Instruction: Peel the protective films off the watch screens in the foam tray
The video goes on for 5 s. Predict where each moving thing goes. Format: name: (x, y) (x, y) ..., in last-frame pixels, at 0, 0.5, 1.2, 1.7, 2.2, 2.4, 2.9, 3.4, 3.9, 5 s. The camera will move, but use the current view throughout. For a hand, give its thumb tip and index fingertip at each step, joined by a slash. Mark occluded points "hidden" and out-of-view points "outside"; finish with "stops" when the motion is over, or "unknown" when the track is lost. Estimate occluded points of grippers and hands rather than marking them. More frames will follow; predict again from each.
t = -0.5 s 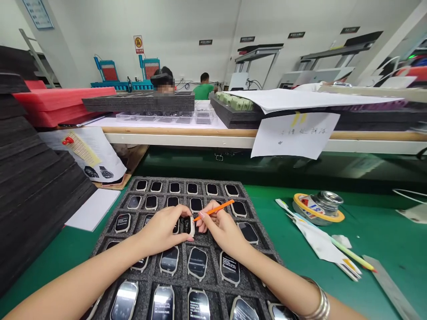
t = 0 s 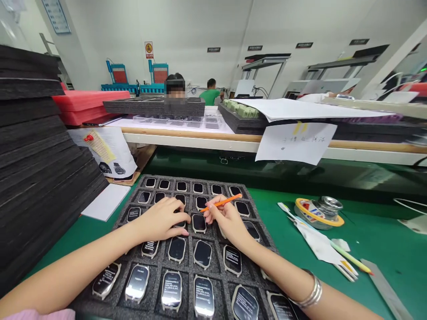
orange stick tool: (222, 203) (196, 198) (194, 200) (196, 200) (174, 196) (173, 197) (172, 199) (166, 200) (150, 197) (150, 200)
smartwatch: (179, 220) (170, 220) (171, 215) (175, 219) stops
smartwatch: (133, 214) (133, 214) (133, 214) hidden hidden hidden hidden (122, 216) (125, 218) (127, 219)
left hand: (188, 233)/(188, 222) (177, 228)/(178, 218) (176, 227)/(173, 209) (161, 226)/(160, 218) (156, 224)/(159, 217) (157, 225)/(159, 209) (158, 224)/(160, 205) (134, 220)/(134, 212) (134, 222)/(135, 215) (134, 224)/(134, 213)
right hand: (205, 201)/(208, 207) (183, 195)/(185, 201) (181, 203)/(184, 206) (181, 199)/(184, 204) (161, 194)/(166, 200) (159, 199)/(165, 203) (159, 203)/(163, 207) (153, 204)/(153, 206) (137, 200)/(141, 203) (140, 205)/(140, 207)

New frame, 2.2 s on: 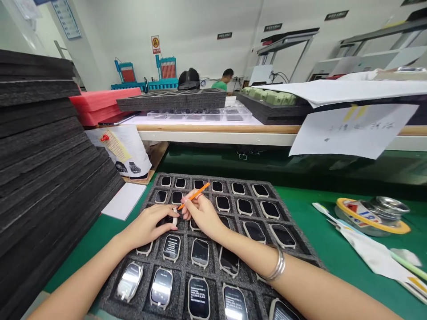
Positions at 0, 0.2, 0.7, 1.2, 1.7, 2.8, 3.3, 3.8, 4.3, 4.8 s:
orange stick tool: (193, 196) (192, 197) (192, 199) (186, 200) (168, 197) (168, 200) (170, 223) (165, 229) (165, 230) (200, 225)
smartwatch: hidden hidden hidden (140, 216) (143, 218) (145, 219) (153, 215) stops
smartwatch: (144, 248) (144, 248) (144, 248) (144, 248) (144, 248) (144, 248) (135, 247) (132, 242) (133, 243) hidden
left hand: (175, 226)/(178, 217) (176, 226)/(177, 209) (177, 225)/(178, 205) (153, 221)/(152, 212) (152, 223)/(153, 215) (153, 225)/(152, 213) (143, 254)/(146, 242) (143, 253)/(140, 230) (145, 253)/(143, 232) (180, 270)/(180, 252)
right hand: (180, 195)/(185, 200) (178, 199)/(184, 204) (178, 203)/(182, 207) (172, 204)/(172, 206) (155, 200)/(158, 203) (158, 205)/(158, 207) (158, 225)/(155, 229) (156, 234)/(151, 233) (156, 234)/(152, 236) (191, 226)/(190, 226)

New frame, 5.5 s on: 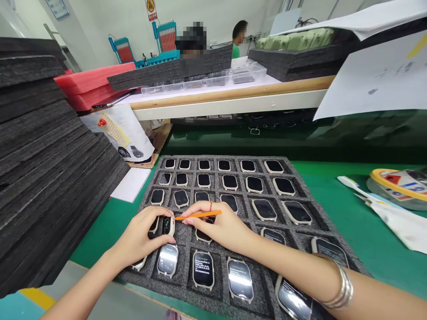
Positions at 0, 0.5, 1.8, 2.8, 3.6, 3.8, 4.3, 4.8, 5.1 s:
orange stick tool: (198, 215) (205, 205) (236, 224) (299, 222) (288, 237) (286, 235) (337, 225) (375, 237) (362, 236)
smartwatch: (165, 227) (169, 228) (178, 224) stops
smartwatch: (234, 241) (234, 241) (234, 241) (227, 233) (228, 230) (229, 230) (236, 235) stops
left hand: (173, 237)/(172, 217) (176, 237)/(176, 220) (201, 240)/(201, 215) (240, 257)/(245, 236) (238, 245)/(237, 220) (238, 247)/(237, 221) (237, 239)/(241, 230) (244, 240)/(255, 230) (248, 241)/(249, 229)
right hand: (187, 219)/(182, 219) (193, 209)/(191, 209) (228, 225)/(215, 222) (284, 220)/(266, 213) (275, 235)/(258, 231) (274, 234)/(257, 230) (322, 221)/(293, 214) (366, 232)/(321, 221) (353, 231)/(311, 222)

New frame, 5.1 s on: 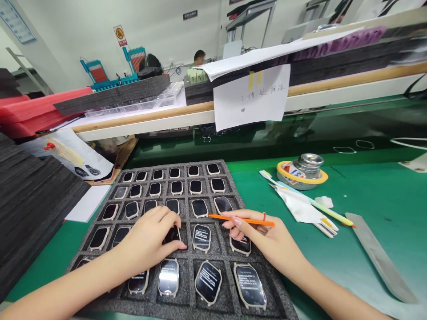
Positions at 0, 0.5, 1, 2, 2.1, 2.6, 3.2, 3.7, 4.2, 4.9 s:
orange stick tool: (242, 220) (241, 221) (241, 221) (242, 216) (243, 216) (242, 216) (234, 230) (235, 231) (275, 201) (263, 210)
smartwatch: (240, 244) (240, 244) (240, 244) (240, 244) (240, 244) (240, 244) hidden hidden (239, 239) (226, 233)
left hand: (180, 240)/(179, 230) (174, 230)/(174, 237) (169, 220)/(167, 217) (194, 193)/(192, 196) (216, 243)/(213, 237) (205, 256)/(206, 237) (200, 248)/(202, 228) (201, 248)/(203, 228) (253, 271)/(249, 242) (233, 245)/(233, 228)
right hand: (230, 217)/(220, 214) (230, 218)/(220, 215) (230, 218)/(219, 216) (233, 213)/(220, 214) (233, 212)/(221, 213) (230, 214)/(222, 212) (224, 229)/(213, 230) (226, 231)/(215, 233) (262, 193)/(247, 201) (241, 206)/(248, 216)

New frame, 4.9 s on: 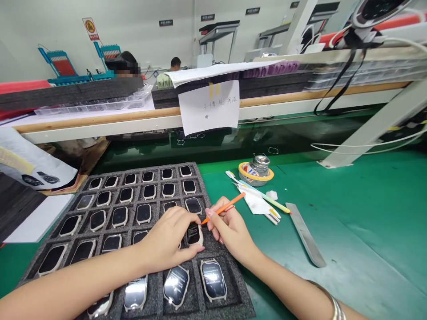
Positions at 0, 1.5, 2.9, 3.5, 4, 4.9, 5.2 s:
orange stick tool: (223, 208) (233, 205) (219, 211) (222, 211) (185, 214) (157, 212) (154, 211)
smartwatch: (194, 234) (192, 207) stops
smartwatch: (213, 279) (213, 279) (194, 234) (201, 236) stops
smartwatch: (176, 285) (176, 285) hidden (162, 238) (162, 238) (160, 244) (160, 244)
smartwatch: (135, 293) (135, 293) (135, 293) hidden hidden (129, 240) (131, 241)
left hand: (200, 245)/(200, 228) (180, 278)/(183, 233) (193, 248)/(188, 232) (164, 248)/(171, 237) (165, 249)/(165, 226) (135, 252)/(139, 241) (136, 252)/(138, 232)
right hand: (206, 207)/(213, 215) (212, 204)/(213, 211) (200, 211)/(207, 223) (197, 210)/(199, 220) (166, 215)/(172, 225) (136, 216)/(145, 221) (135, 215)/(148, 221)

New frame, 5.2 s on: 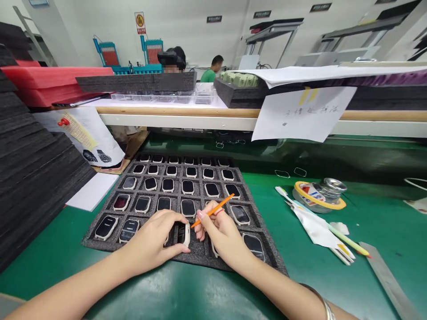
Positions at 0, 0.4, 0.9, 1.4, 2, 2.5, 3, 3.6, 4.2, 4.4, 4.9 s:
orange stick tool: (213, 210) (211, 214) (211, 219) (180, 214) (179, 217) (153, 217) (147, 215) (138, 222) (126, 232) (126, 233) (125, 228)
smartwatch: (129, 230) (129, 230) hidden hidden hidden (119, 235) (116, 236) (124, 239) hidden hidden hidden
left hand: (186, 246)/(188, 226) (188, 246)/(185, 225) (157, 248)/(162, 233) (158, 247)/(159, 230) (150, 242)/(142, 231) (128, 245)/(131, 233) (130, 245)/(125, 221) (107, 232)/(108, 218) (106, 228)/(107, 214) (107, 228)/(107, 215) (104, 227)/(103, 212)
right hand: (196, 210)/(200, 218) (193, 214)/(197, 223) (189, 219)/(189, 227) (163, 213)/(165, 219) (161, 219)/(165, 227) (134, 221)/(139, 223) (129, 219)/(137, 223) (121, 225)/(121, 226) (116, 233)/(115, 236) (116, 233)/(115, 237) (117, 231)/(117, 232)

